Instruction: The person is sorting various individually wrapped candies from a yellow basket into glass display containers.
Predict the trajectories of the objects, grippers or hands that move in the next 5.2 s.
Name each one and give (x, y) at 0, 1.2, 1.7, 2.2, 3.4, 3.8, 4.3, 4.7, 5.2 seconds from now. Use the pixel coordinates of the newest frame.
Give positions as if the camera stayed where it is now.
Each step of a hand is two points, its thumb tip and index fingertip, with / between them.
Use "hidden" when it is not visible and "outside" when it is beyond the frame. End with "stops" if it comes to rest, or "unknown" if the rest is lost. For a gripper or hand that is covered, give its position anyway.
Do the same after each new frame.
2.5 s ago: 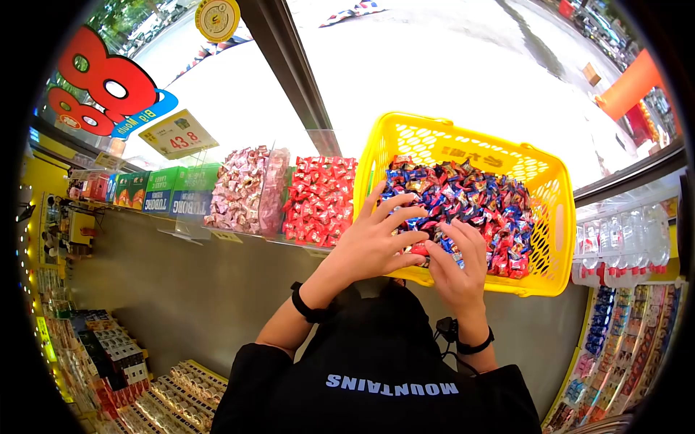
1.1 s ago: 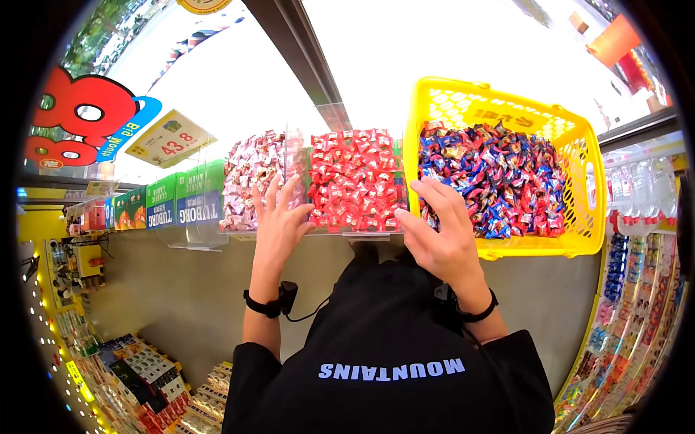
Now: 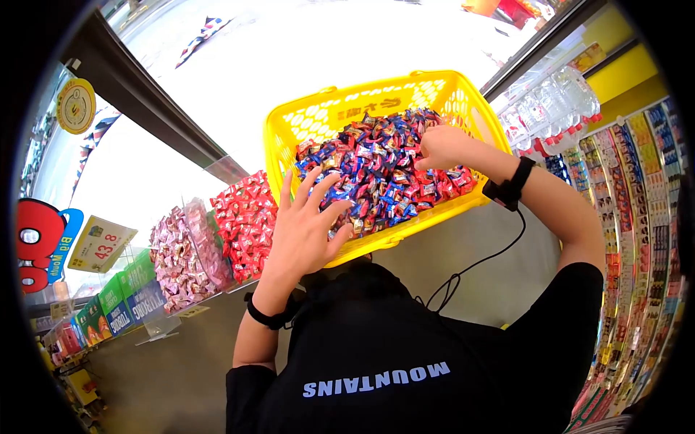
red wrapped candy: hidden hidden (320, 233) (252, 214) hidden hidden hidden hidden hidden
left hand: (347, 226)/(346, 208) (342, 230)/(331, 214) (319, 243)/(313, 227) (254, 215)/(244, 215) (345, 218)/(348, 183) (349, 215)/(347, 179) (349, 217)/(346, 191) stops
right hand: (421, 169)/(430, 157) (342, 231)/(336, 212) (332, 235)/(331, 229) (324, 232)/(314, 208) (361, 214)/(361, 199) (358, 218)/(356, 204) (418, 154)/(411, 143) (431, 193)/(428, 175) (419, 176)/(419, 168)

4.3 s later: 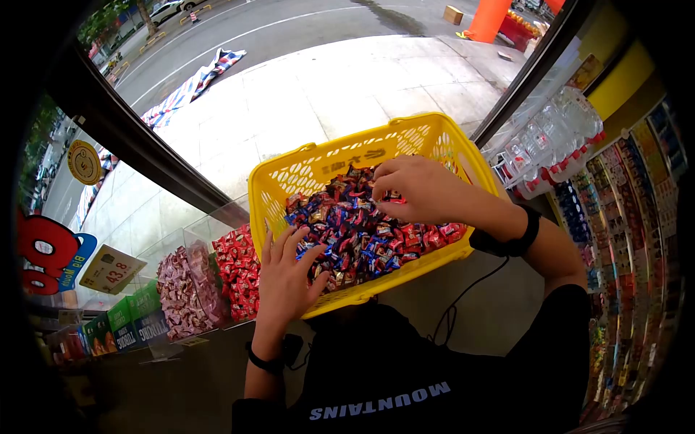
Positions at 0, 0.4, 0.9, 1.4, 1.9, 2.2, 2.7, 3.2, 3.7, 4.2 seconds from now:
red wrapped candy: hidden hidden (389, 223) (329, 269) (325, 265) (324, 265) (322, 265) (322, 263) (224, 254) hidden
left hand: (324, 273)/(321, 249) (320, 271)/(318, 249) (321, 270)/(317, 247) (323, 274)/(321, 265) (321, 273)/(318, 262) (319, 273)/(315, 263) (322, 272)/(317, 265) (314, 267)/(307, 262) (227, 256)/(222, 256) (227, 241)/(227, 243)
right hand: (386, 213)/(380, 203) (417, 243)/(417, 224) (399, 229)/(400, 221) (334, 274)/(333, 264) (333, 268)/(331, 259) (330, 272)/(328, 259) (330, 268)/(326, 260) (331, 263)/(331, 254) (331, 259)/(326, 249) (332, 262)/(326, 248)

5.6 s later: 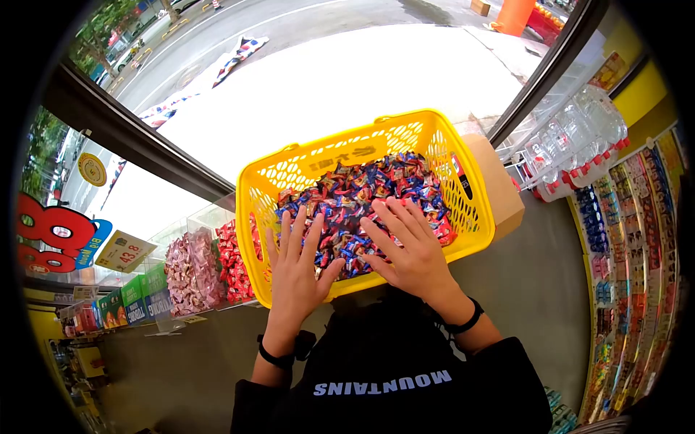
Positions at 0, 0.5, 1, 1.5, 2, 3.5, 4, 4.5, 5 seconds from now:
red wrapped candy: hidden hidden hidden (443, 231) (374, 273) (226, 267) hidden hidden hidden
left hand: (341, 261)/(321, 216) (408, 191)/(411, 167) (401, 206)/(403, 194) (425, 232)/(436, 228) (369, 284)/(381, 280) (230, 274)/(220, 269) (256, 285)/(251, 275) (241, 275)/(231, 260) (279, 281)/(264, 252)
right hand: (368, 256)/(365, 221) (434, 221)/(432, 191) (435, 223)/(434, 196) (436, 231)/(433, 201) (377, 271)/(366, 257) (275, 283)/(260, 276) (276, 281)/(263, 272) (276, 278)/(263, 267) (281, 279)/(271, 264)

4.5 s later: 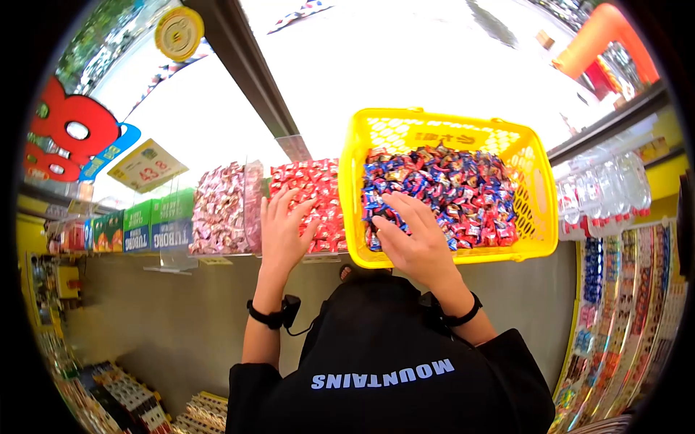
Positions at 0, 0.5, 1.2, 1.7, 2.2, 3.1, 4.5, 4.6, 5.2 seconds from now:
red wrapped candy: hidden hidden hidden hidden (476, 199) (306, 212) hidden hidden hidden
left hand: (315, 222)/(310, 202) (388, 238)/(389, 203) (397, 241)/(405, 211) (399, 240)/(403, 210) (397, 239)/(401, 212) (308, 216)/(300, 213) (302, 233)/(295, 202) (305, 237)/(296, 203) (332, 205)/(335, 177)
right hand: (385, 234)/(381, 218) (389, 236)/(389, 217) (493, 216)/(487, 194) (485, 211)/(481, 200) (479, 206)/(478, 201) (430, 240)/(433, 227) (429, 235)/(431, 221) stops

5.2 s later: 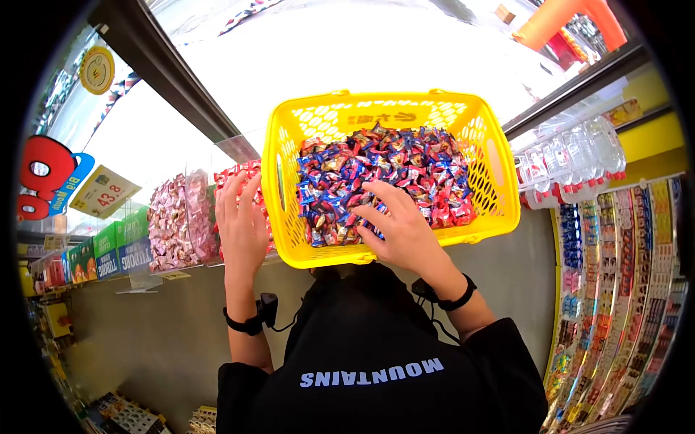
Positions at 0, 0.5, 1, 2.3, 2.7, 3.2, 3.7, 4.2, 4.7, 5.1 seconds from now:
red wrapped candy: hidden hidden hidden (343, 228) (340, 231) (279, 211) hidden hidden hidden hidden
left hand: (260, 207)/(256, 178) (342, 226)/(339, 187) (338, 226)/(336, 193) (339, 236)/(337, 223) (341, 241)/(340, 223) (273, 217)/(268, 210) (218, 230)/(214, 230) (219, 225)/(212, 211) (288, 230)/(281, 202) (335, 206)/(349, 173)
right hand: (362, 229)/(360, 211) (438, 191)/(431, 170) (443, 187)/(441, 183) (355, 237)/(359, 225) (353, 236)/(355, 225) (354, 230)/(352, 214) (357, 222)/(354, 207) (360, 215)/(358, 199) (360, 213)/(363, 202) (419, 220)/(421, 207)

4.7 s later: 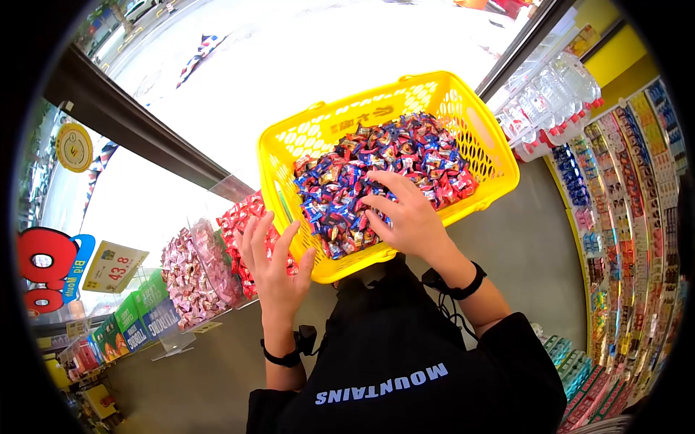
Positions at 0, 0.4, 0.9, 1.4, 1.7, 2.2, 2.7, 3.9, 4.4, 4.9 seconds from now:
red wrapped candy: hidden hidden hidden hidden (448, 177) (411, 190) (382, 220) (349, 235) hidden hidden
left hand: (307, 249)/(293, 225) (347, 213)/(352, 177) (445, 180)/(452, 164) (442, 193)/(441, 185) (441, 187)/(439, 178) (400, 201)/(395, 192) (370, 223)/(369, 218) (344, 244)/(333, 235) (246, 285)/(235, 278) (245, 287)/(231, 270)
right hand: (371, 213)/(371, 202) (428, 202)/(426, 190) (476, 146)/(476, 133) (477, 147)/(479, 135) (456, 176)/(461, 156) (419, 199)/(418, 185) (388, 219)/(385, 207) (366, 224)/(358, 214) (367, 212)/(359, 201) (367, 210)/(362, 198)

